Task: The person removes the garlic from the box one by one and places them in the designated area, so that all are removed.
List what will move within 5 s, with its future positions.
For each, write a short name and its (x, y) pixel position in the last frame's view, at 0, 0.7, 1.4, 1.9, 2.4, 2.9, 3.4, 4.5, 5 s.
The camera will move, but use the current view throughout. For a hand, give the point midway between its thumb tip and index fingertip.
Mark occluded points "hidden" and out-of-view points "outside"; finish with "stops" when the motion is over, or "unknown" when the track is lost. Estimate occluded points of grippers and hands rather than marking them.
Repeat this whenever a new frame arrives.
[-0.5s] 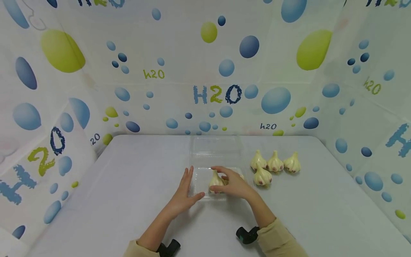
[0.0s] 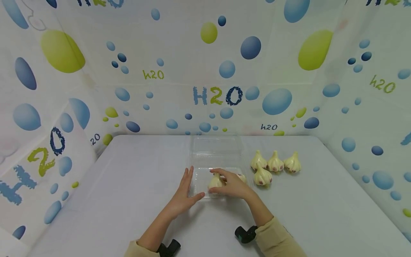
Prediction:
white garlic bulb: (216, 184) (216, 183) (217, 178) (225, 172) (239, 169) (252, 166) (266, 165) (282, 168) (284, 173)
right hand: (205, 180) (206, 179) (207, 172) (217, 166) (230, 163) (246, 161) (259, 160) (276, 163) (277, 167)

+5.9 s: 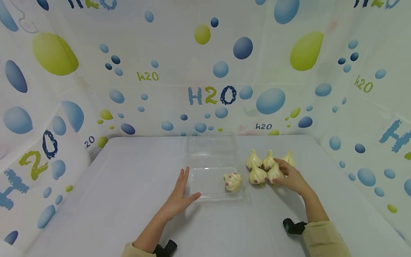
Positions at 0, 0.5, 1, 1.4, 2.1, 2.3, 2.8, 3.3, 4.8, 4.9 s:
right hand: (268, 170) (268, 169) (270, 168) (273, 165) (269, 160) (264, 159) (251, 160) (239, 161) (218, 173) (216, 176)

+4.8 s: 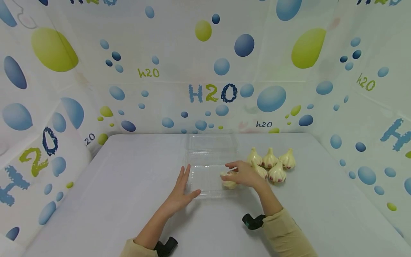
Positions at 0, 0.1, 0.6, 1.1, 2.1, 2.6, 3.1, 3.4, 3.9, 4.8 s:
white garlic bulb: (229, 181) (227, 181) (221, 180) (225, 172) (240, 164) (249, 164) (261, 166) (268, 169) (281, 169) (294, 165)
right hand: (218, 171) (217, 174) (212, 177) (215, 170) (228, 162) (238, 160) (250, 162) (257, 165) (271, 162) (286, 160)

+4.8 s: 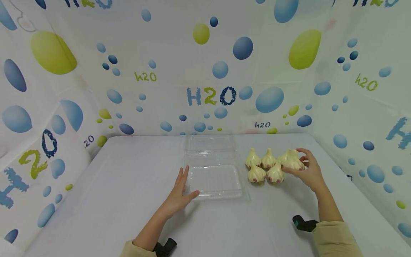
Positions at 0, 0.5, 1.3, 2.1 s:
white garlic bulb: (293, 163) (295, 167) (294, 175) (291, 177)
right hand: (285, 158) (287, 162) (287, 168) (286, 168)

